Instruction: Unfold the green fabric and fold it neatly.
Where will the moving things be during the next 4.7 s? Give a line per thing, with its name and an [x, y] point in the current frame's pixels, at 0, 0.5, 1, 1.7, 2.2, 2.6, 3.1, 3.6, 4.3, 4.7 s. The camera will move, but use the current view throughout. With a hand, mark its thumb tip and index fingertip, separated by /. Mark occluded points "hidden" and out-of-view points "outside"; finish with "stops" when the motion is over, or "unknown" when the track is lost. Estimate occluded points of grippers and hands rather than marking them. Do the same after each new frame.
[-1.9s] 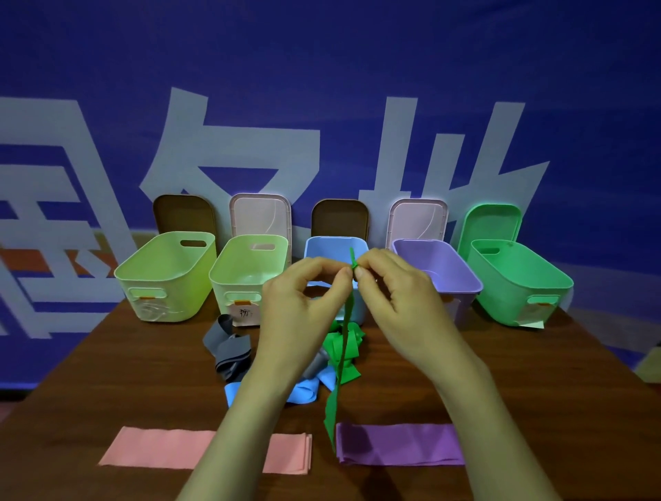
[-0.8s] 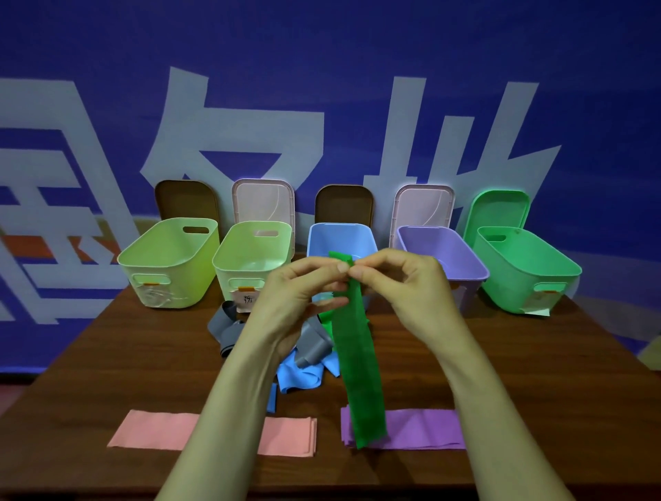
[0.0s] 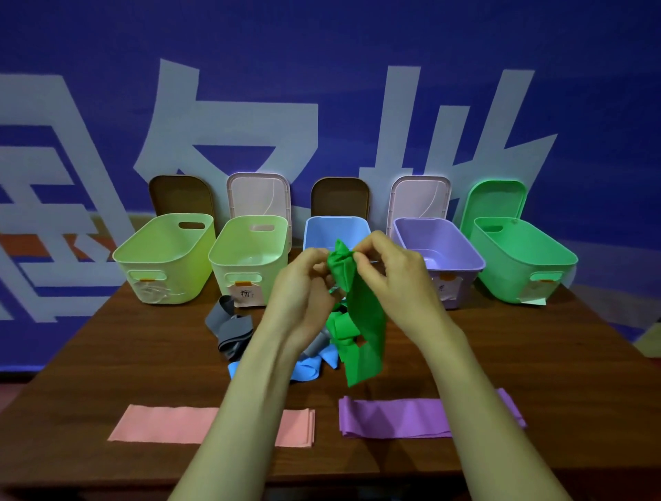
green fabric band: [362, 308] [343, 295] [359, 293] [353, 305] [352, 304] [360, 293] [350, 334] [385, 312] [364, 302] [366, 302]
left hand: [335, 254]/[336, 262] [314, 266]/[311, 254] [352, 287]/[350, 268] [320, 281]/[327, 274] [285, 301]/[292, 293] [308, 299]/[309, 297] [330, 318]/[314, 329] [347, 275]/[364, 267] [369, 265]/[364, 255] [368, 254]/[359, 239]
right hand: [356, 253]/[357, 256] [363, 260]/[362, 261] [396, 269]/[385, 252] [376, 291]/[380, 280] [378, 312]/[389, 298] [388, 273]/[383, 282] [374, 285]/[377, 294] [354, 248]/[345, 248] [372, 272]/[379, 270] [375, 261]/[376, 253]

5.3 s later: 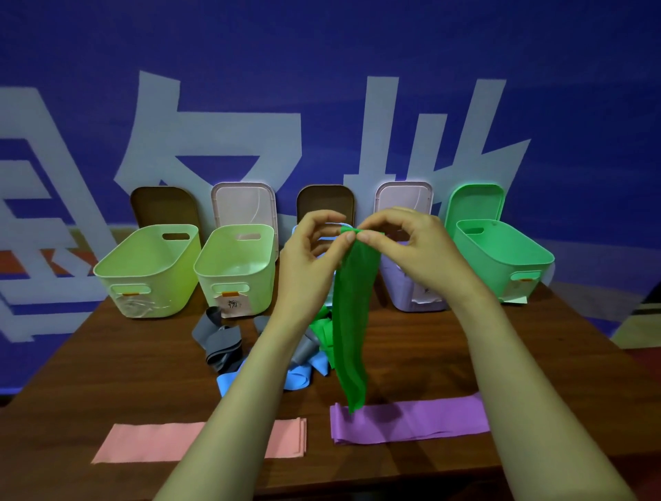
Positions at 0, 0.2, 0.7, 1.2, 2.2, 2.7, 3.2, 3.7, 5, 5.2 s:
green fabric band: [352, 315] [350, 307] [373, 301] [386, 322] [407, 371] stops
green fabric band: hidden hidden hidden hidden [335, 330] [335, 330] [336, 325] [354, 290] [350, 309] [343, 317]
left hand: [352, 232]/[346, 219] [350, 234]/[346, 229] [376, 316]/[370, 314] [354, 339]/[346, 339] [374, 378]/[373, 374] [315, 364]/[317, 352] [312, 359]/[312, 347] [307, 345]/[307, 335] [341, 326]/[334, 329] [340, 327]/[328, 336]
right hand: [360, 233]/[357, 232] [361, 229]/[359, 234] [380, 211]/[379, 217] [448, 283]/[444, 282] [446, 363]/[448, 353] [342, 334]/[343, 311] [355, 321]/[354, 322] [367, 264]/[364, 258] [398, 264]/[390, 264] [405, 266]/[397, 266]

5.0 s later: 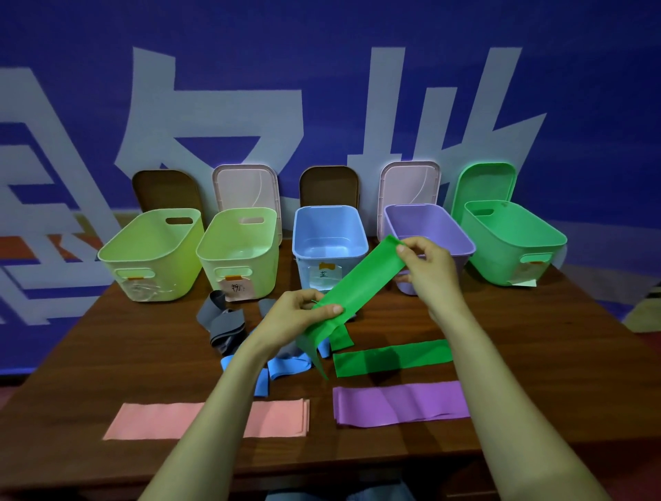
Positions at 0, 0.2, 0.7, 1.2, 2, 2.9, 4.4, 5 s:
green fabric band: [351, 292] [344, 301] [357, 288] [359, 300] [400, 344] [403, 354] [413, 352] [413, 352]
left hand: [341, 309]/[335, 312] [340, 311]/[329, 319] [296, 316]/[297, 314] [280, 312]/[284, 310] [331, 341]/[330, 320] [339, 356]/[338, 341] [341, 325]/[341, 319] [323, 317]/[322, 308]
right hand: [401, 246]/[393, 247] [408, 248]/[400, 249] [429, 254]/[421, 250] [428, 259]/[419, 264] [478, 319]/[464, 309] [480, 344]/[472, 338] [373, 335]/[375, 324] [355, 296]/[353, 296]

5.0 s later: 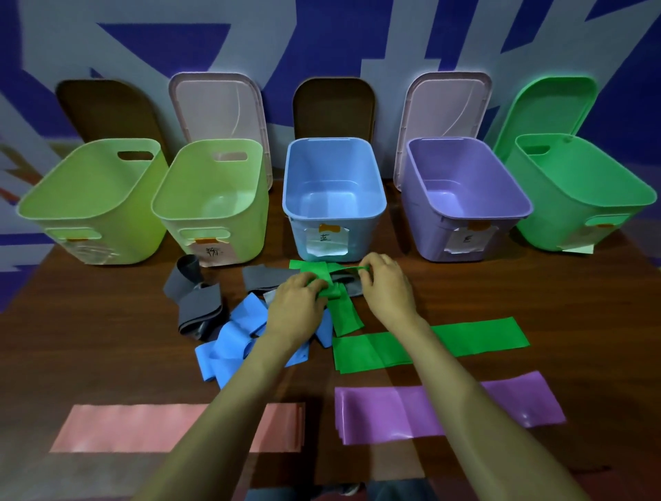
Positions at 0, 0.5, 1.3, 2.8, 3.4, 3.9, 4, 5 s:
green fabric band: [336, 269] [336, 246] [369, 256] [430, 343] [426, 342] [427, 343] stops
left hand: [324, 293]/[323, 279] [319, 292]/[314, 285] [341, 271]/[329, 289] [347, 344]/[342, 342] [340, 350]/[338, 341] [345, 346]/[345, 340] [352, 343]/[352, 339] [323, 311]/[329, 299]
right hand: [365, 269]/[363, 267] [377, 193]/[371, 193] [491, 155]/[474, 147] [534, 328]/[521, 309] [524, 335]/[514, 318] [516, 335]/[515, 315] [513, 333]/[515, 314] [365, 316]/[370, 301]

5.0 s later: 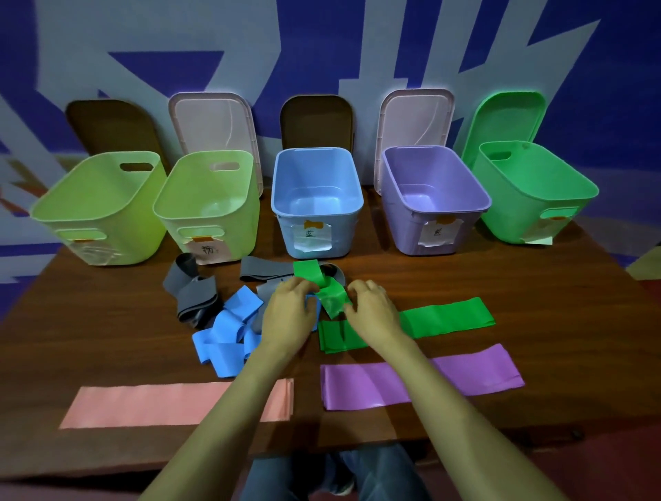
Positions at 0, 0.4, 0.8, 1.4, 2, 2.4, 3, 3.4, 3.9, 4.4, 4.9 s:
green fabric band: [322, 287] [321, 285] [322, 272] [342, 244] [361, 251] [389, 286] [407, 318] [405, 324] stops
left hand: [308, 296]/[313, 287] [308, 304]/[308, 283] [308, 302]/[309, 286] [351, 238]/[340, 217] [333, 272]/[320, 271] [312, 321]/[309, 317] [323, 319]/[320, 297] [327, 323]/[323, 303] [321, 330]/[320, 312] [319, 335]/[321, 318] [318, 333]/[327, 318]
right hand: [346, 301]/[351, 288] [342, 297]/[347, 293] [361, 247]/[357, 241] [370, 183]/[365, 174] [469, 166]/[466, 161] [499, 225]/[496, 221] [507, 289]/[487, 279] [491, 310]/[485, 293] [481, 314]/[478, 298] stops

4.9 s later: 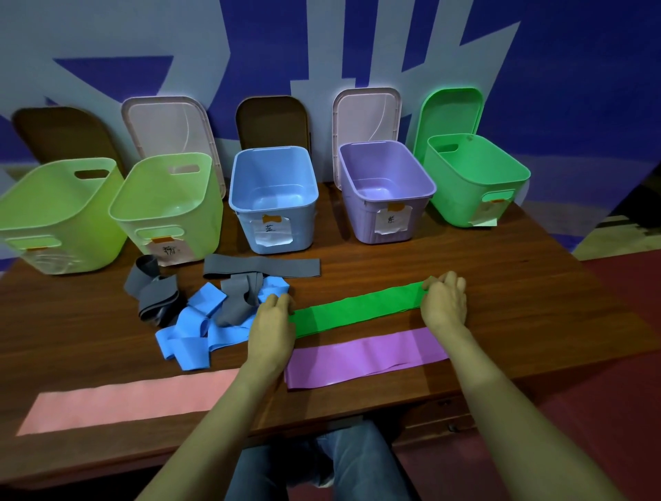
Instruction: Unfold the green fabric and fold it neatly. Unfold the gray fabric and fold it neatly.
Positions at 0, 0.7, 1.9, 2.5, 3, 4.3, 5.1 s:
gray fabric band: [262, 267] [262, 267] [259, 264] [243, 233] [275, 174] [342, 268] [350, 269]
left hand: [281, 322]/[290, 307] [288, 321]/[295, 319] [248, 290]/[241, 276] [257, 250]/[247, 223] [255, 239]/[253, 231] [286, 276]/[277, 271] [261, 315]/[245, 300]
right hand: [433, 294]/[431, 280] [348, 306]/[349, 289] [293, 269]/[309, 254] [268, 208]/[254, 199] [339, 105]/[333, 96] [401, 263]/[409, 249] [268, 292]/[267, 279]

